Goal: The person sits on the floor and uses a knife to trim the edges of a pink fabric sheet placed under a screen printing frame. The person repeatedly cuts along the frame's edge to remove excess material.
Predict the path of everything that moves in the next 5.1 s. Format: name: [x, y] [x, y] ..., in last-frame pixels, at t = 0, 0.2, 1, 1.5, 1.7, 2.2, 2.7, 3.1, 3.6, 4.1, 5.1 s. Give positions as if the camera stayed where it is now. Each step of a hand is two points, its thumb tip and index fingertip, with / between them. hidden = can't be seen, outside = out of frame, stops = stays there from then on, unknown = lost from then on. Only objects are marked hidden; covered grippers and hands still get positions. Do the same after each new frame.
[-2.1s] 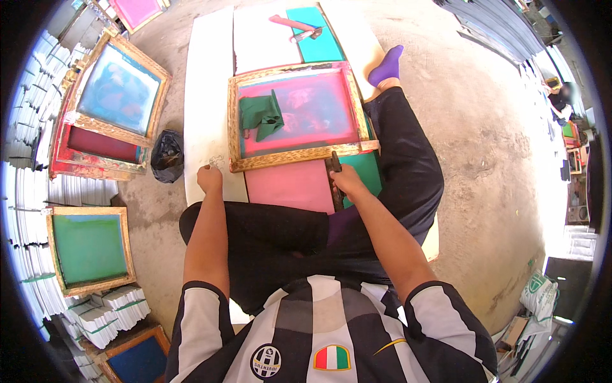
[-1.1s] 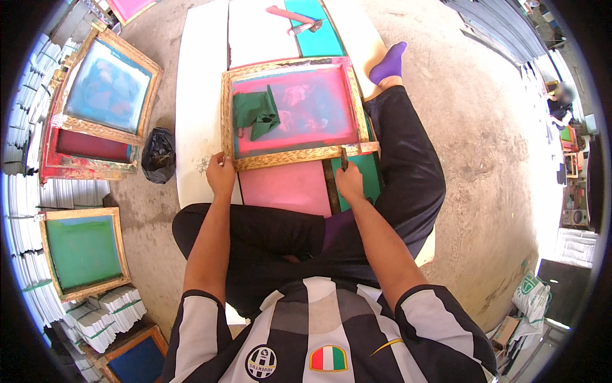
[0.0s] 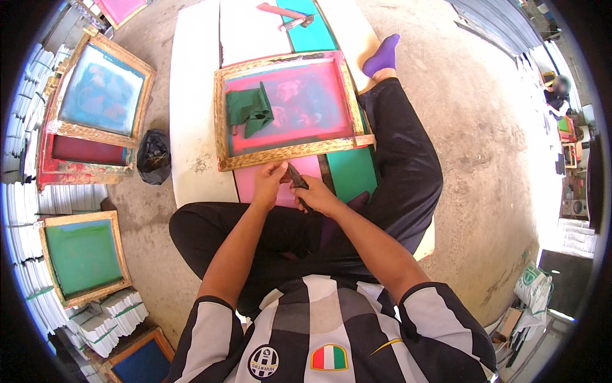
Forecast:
dark metal hand tool (pliers): [299, 183] [298, 183] [294, 186] [318, 169] [342, 162] [343, 158] [344, 154] [344, 157] [316, 171] [306, 180] [341, 155]
left hand: [285, 163]/[290, 165] [283, 163]/[290, 166] [276, 163]/[281, 168] [200, 161]/[204, 163] [200, 169]/[198, 167] [200, 161]/[198, 161] [218, 153]/[216, 154] [217, 154]/[215, 156] [297, 157]/[292, 150] [286, 156]/[288, 158] [251, 153]/[255, 158]
right hand: [292, 190]/[294, 190] [292, 190]/[292, 191] [288, 189]/[290, 193] [312, 173]/[312, 174] [337, 169]/[339, 167] [345, 165]/[345, 166] [343, 161]/[345, 161] [340, 162]/[339, 163] [311, 176]/[311, 178] [303, 187]/[299, 184] [340, 164]/[340, 170]

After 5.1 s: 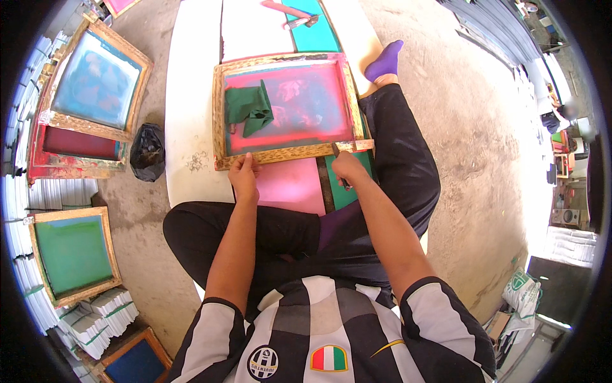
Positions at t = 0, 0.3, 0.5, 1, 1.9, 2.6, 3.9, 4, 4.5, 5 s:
dark metal hand tool (pliers): [338, 158] [339, 158] [339, 160] [310, 165] [274, 183] [319, 164] [324, 165] [311, 170] [294, 183] [333, 164]
left hand: [248, 153]/[252, 158] [249, 152]/[253, 157] [246, 152]/[250, 157] [193, 162]/[197, 168] [260, 162]/[262, 166] [189, 147]/[198, 156] [238, 148]/[232, 147] [263, 156]/[260, 151] [276, 162]/[276, 164] [206, 142]/[207, 148]
right hand: [337, 167]/[337, 172] [338, 164]/[341, 164] [334, 165]/[337, 163] [305, 172]/[306, 170] [267, 192]/[268, 191] [315, 172]/[318, 170] [318, 173]/[317, 171] [307, 178]/[304, 175] [289, 192]/[285, 184] [332, 172]/[333, 171]

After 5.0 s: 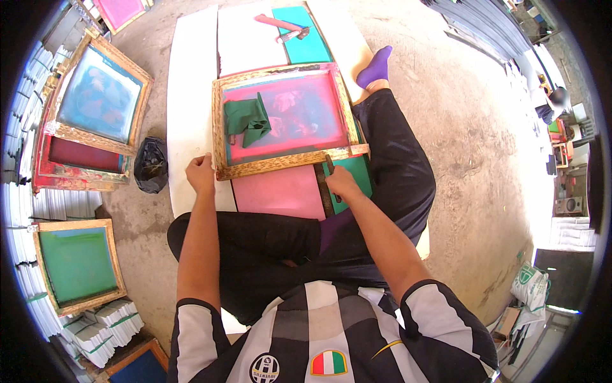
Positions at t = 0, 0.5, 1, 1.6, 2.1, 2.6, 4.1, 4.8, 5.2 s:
dark metal hand tool (pliers): [332, 170] [334, 167] [332, 168] [302, 182] [293, 193] [335, 167] [299, 182] [311, 178] [331, 168]
left hand: [209, 154]/[209, 159] [206, 167]/[200, 171] [213, 160]/[211, 167] [273, 170]/[272, 173] [265, 171]/[265, 178] [201, 167]/[199, 169] [272, 171]/[270, 163] [236, 161]/[233, 162] [207, 160]/[204, 165]
right hand: [331, 178]/[333, 178] [334, 176]/[336, 179] [330, 177]/[332, 183] [301, 189]/[303, 183] [295, 201]/[296, 195] [334, 175]/[335, 175] [295, 191]/[295, 187] [307, 186]/[309, 183] [330, 175]/[332, 174]

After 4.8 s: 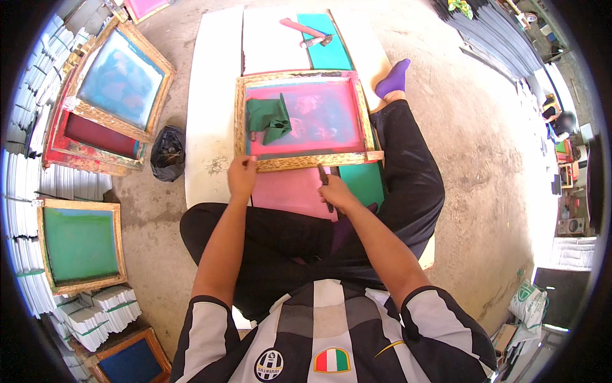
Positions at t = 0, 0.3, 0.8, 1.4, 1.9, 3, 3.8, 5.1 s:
dark metal hand tool (pliers): [324, 180] [344, 172] [346, 168] [345, 168] [322, 178] [338, 174] stops
left hand: [253, 158]/[249, 158] [223, 155]/[220, 160] [218, 161]/[214, 164] [216, 162]/[211, 165] [248, 155]/[244, 153] [214, 155]/[214, 160] [227, 151]/[227, 161] [239, 152]/[237, 158]
right hand: [321, 188]/[322, 185] [343, 179]/[344, 178] [346, 177]/[347, 181] [342, 176]/[345, 176] [317, 185]/[316, 186] [336, 181]/[337, 183] stops

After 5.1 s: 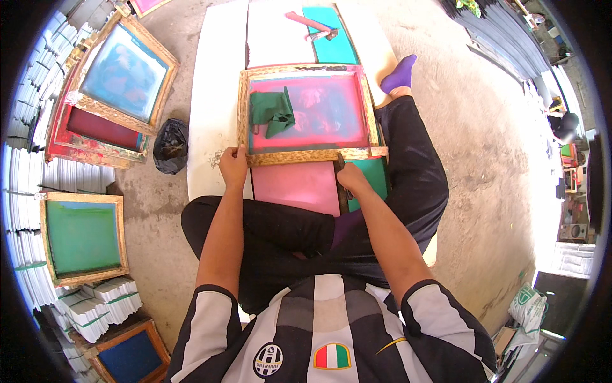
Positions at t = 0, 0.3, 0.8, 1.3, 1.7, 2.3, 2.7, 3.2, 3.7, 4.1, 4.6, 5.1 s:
dark metal hand tool (pliers): [342, 167] [343, 165] [344, 167] [343, 172] [348, 172] [351, 166] [347, 165] [345, 168] [344, 163] [342, 163] [322, 176] [304, 175]
left hand: [242, 146]/[240, 152] [246, 146]/[243, 152] [253, 149]/[247, 155] [253, 149]/[247, 155] [255, 149]/[249, 156] [257, 148]/[252, 156] [258, 149]/[252, 157] [256, 148]/[251, 156] [259, 149]/[253, 155] [264, 151]/[259, 153] [306, 164]/[304, 160] [292, 159]/[291, 159]
right hand: [341, 174]/[343, 175] [342, 171]/[344, 174] [343, 172]/[347, 173] [337, 178]/[336, 180] [341, 175]/[341, 179] [351, 174]/[352, 176] [341, 174]/[351, 174] [346, 173]/[349, 169] [342, 170]/[345, 165] [342, 169]/[344, 166] [321, 185]/[322, 180] [303, 186]/[301, 182]

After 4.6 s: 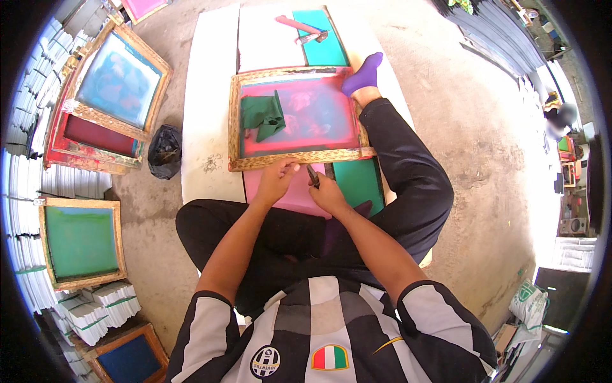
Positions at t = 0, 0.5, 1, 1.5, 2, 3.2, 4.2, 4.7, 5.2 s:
dark metal hand tool (pliers): [314, 178] [295, 178] [259, 183] [310, 177] [337, 172] [317, 179] [340, 165] [338, 165] [320, 176]
left hand: [296, 166]/[294, 162] [282, 162]/[282, 161] [241, 158]/[243, 164] [218, 153]/[213, 161] [269, 159]/[261, 157] [284, 169]/[284, 161] [220, 158]/[216, 161] [217, 167]/[211, 168] [236, 165]/[230, 164]
right hand: [312, 186]/[314, 181] [294, 188]/[293, 184] [255, 189]/[253, 187] [306, 184]/[306, 182] [335, 179]/[337, 180] [317, 187]/[320, 182] [341, 174]/[342, 178] [335, 175]/[341, 171] [315, 186]/[316, 185]

